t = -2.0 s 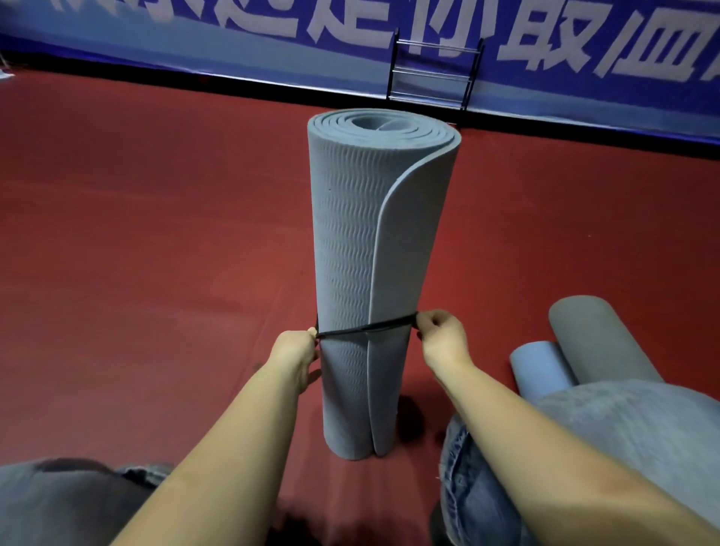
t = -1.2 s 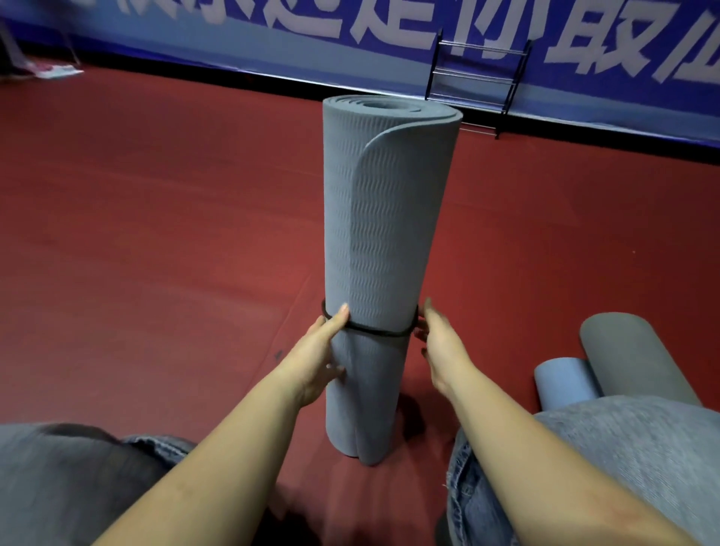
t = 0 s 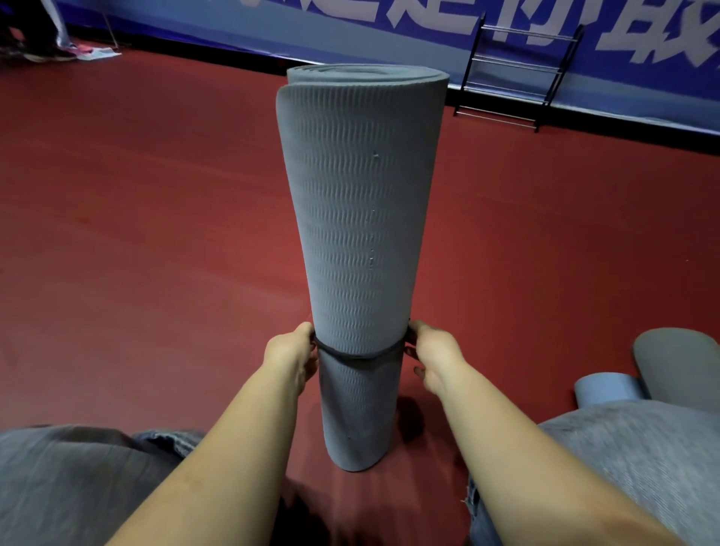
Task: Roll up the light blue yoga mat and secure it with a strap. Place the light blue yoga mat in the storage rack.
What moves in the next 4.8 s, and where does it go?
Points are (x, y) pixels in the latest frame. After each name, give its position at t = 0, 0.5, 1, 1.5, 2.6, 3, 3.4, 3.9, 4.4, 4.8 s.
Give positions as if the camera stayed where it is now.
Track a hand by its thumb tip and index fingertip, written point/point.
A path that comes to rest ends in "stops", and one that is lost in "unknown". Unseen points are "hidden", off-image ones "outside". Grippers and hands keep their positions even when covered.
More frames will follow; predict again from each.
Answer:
rolled light blue yoga mat: (361, 287) (365, 283) (388, 282) (483, 191) (391, 357) (383, 365) (385, 368) (378, 366) (382, 354) (462, 198)
black elastic strap: (361, 357) (363, 356) (376, 357) (480, 249) (368, 329) (375, 363) (375, 367) (375, 365) (378, 352) (445, 196)
left hand: (310, 335)/(303, 343) (311, 275)/(344, 283) (351, 268)/(354, 281) (521, 178)/(452, 170) (358, 345)/(383, 360) (364, 373)/(364, 402) (363, 385)/(347, 332) (350, 391)/(343, 332) (334, 394)/(334, 335) (362, 276)/(366, 152)
right hand: (407, 325)/(398, 329) (413, 302)/(410, 303) (372, 337)/(405, 298) (478, 218)/(507, 180) (365, 373)/(353, 325) (389, 383)/(394, 331) (404, 393)/(412, 338) (404, 394)/(404, 328) (410, 382)/(411, 318) (502, 254)/(519, 128)

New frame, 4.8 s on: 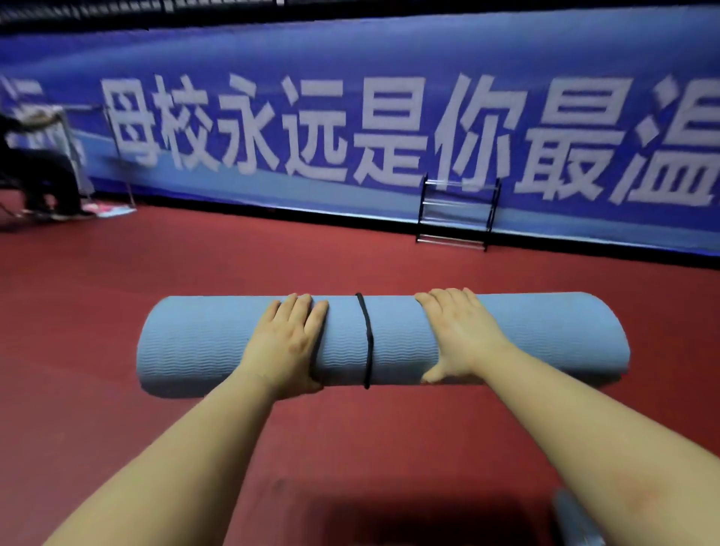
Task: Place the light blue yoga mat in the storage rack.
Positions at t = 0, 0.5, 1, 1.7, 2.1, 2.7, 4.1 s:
rolled light blue yoga mat: (382, 341) (448, 131) (436, 149) outside outside (496, 16) (567, 107)
black elastic strap: (370, 340) (420, 130) (422, 150) outside outside (489, 17) (562, 108)
left hand: (313, 407)/(313, 313) (335, 211)/(342, 68) (370, 197)/(378, 125) outside outside (456, 41)/(464, 12) (547, 115)/(550, 100)
right hand: (416, 381)/(415, 291) (487, 185)/(501, 42) (459, 186)/(467, 114) outside outside (509, 25)/outside (573, 111)/(576, 100)

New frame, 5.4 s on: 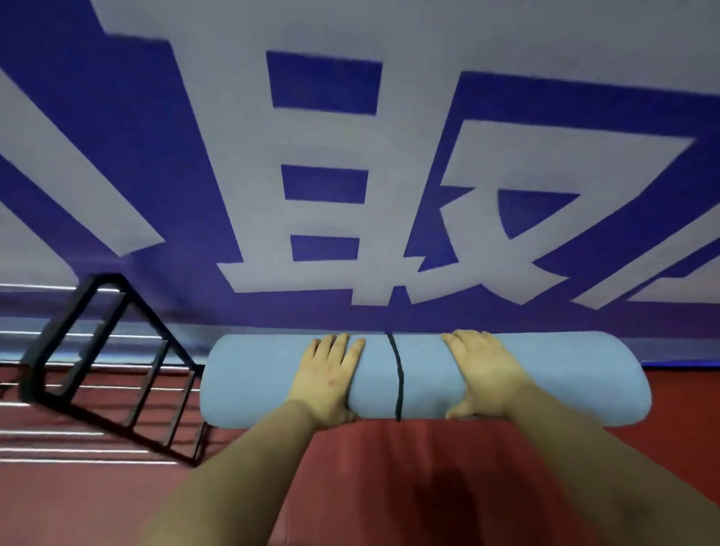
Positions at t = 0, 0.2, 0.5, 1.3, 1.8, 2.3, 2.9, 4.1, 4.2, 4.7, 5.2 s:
rolled light blue yoga mat: (421, 377) (389, 398) (357, 411) (316, 417) (301, 421) (274, 424) (267, 412) (258, 422) (254, 421) (230, 438) (174, 428)
black elastic strap: (401, 376) (375, 397) (342, 409) (307, 414) (287, 418) (247, 424) (246, 414) (244, 423) (241, 423) (221, 436) (166, 424)
left hand: (365, 414)/(359, 339) (347, 422)/(346, 364) (314, 437)/(315, 384) (276, 433)/(281, 386) (257, 439)/(264, 390) (217, 435)/(230, 399) (102, 490)/(85, 463) (127, 451)/(124, 449) (127, 453)/(128, 449) (125, 438)/(126, 443) (46, 437)/(51, 429)
right hand: (441, 411)/(440, 326) (401, 424)/(404, 360) (360, 431)/(367, 374) (322, 443)/(329, 388) (304, 446)/(313, 391) (273, 447)/(284, 396) (277, 457)/(292, 402) (266, 440)/(271, 391) (264, 437)/(267, 387) (241, 462)/(257, 406) (181, 454)/(196, 401)

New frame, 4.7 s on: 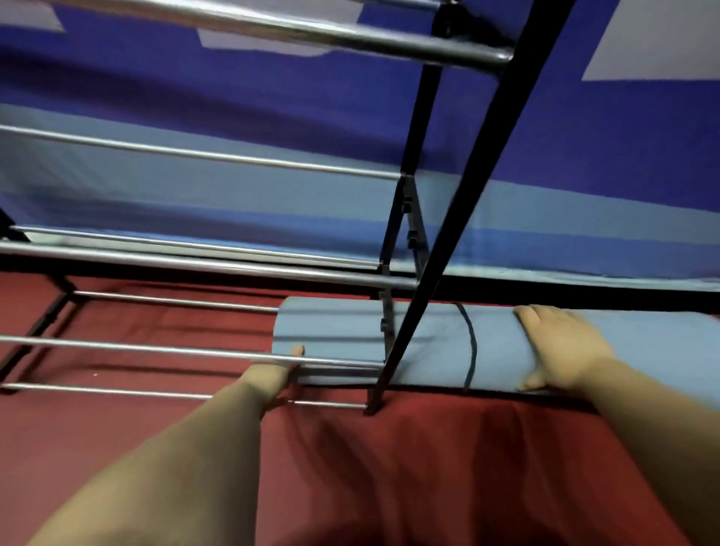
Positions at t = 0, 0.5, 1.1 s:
rolled light blue yoga mat: (495, 348) (378, 342) (354, 341)
black elastic strap: (474, 347) (364, 337) (347, 338)
left hand: (304, 354)/(303, 364) (183, 349)/(182, 342) (241, 326)/(256, 340)
right hand: (512, 388)/(512, 308) (402, 378)/(404, 305) (392, 427)/(412, 419)

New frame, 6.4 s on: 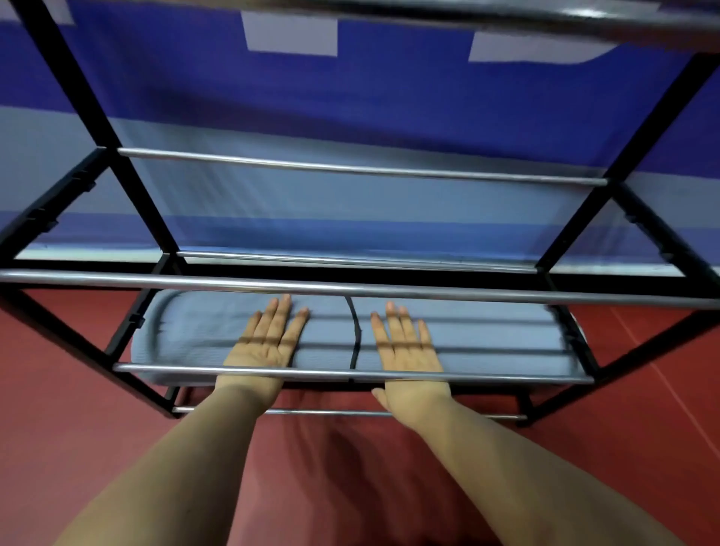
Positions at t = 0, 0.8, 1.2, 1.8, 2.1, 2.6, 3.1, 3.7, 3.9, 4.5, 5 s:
rolled light blue yoga mat: (360, 339) (383, 361) stops
left hand: (277, 348)/(305, 304) (406, 412)/(405, 380) unknown
right hand: (375, 404)/(379, 319) (455, 426)/(437, 383) unknown

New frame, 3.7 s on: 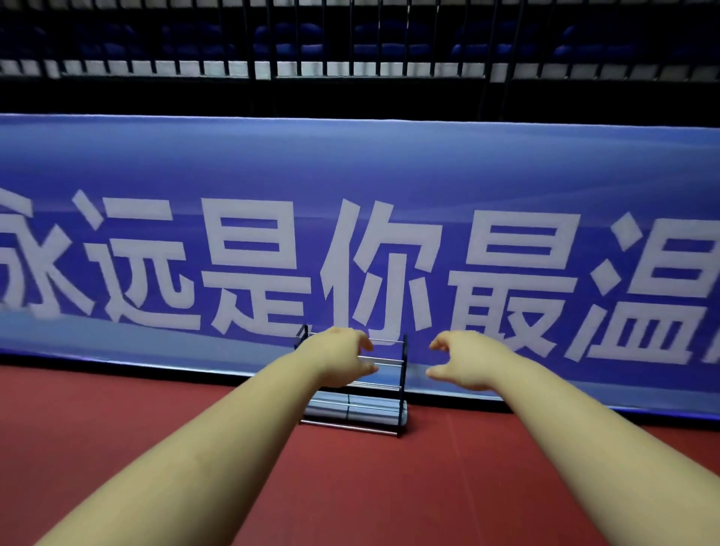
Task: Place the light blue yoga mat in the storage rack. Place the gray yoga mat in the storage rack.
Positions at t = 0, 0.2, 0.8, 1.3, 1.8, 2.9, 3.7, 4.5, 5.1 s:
left hand: (378, 361)/(372, 342) (371, 389)/(365, 360) outside unknown
right hand: (427, 369)/(430, 343) (423, 403)/(428, 367) outside unknown

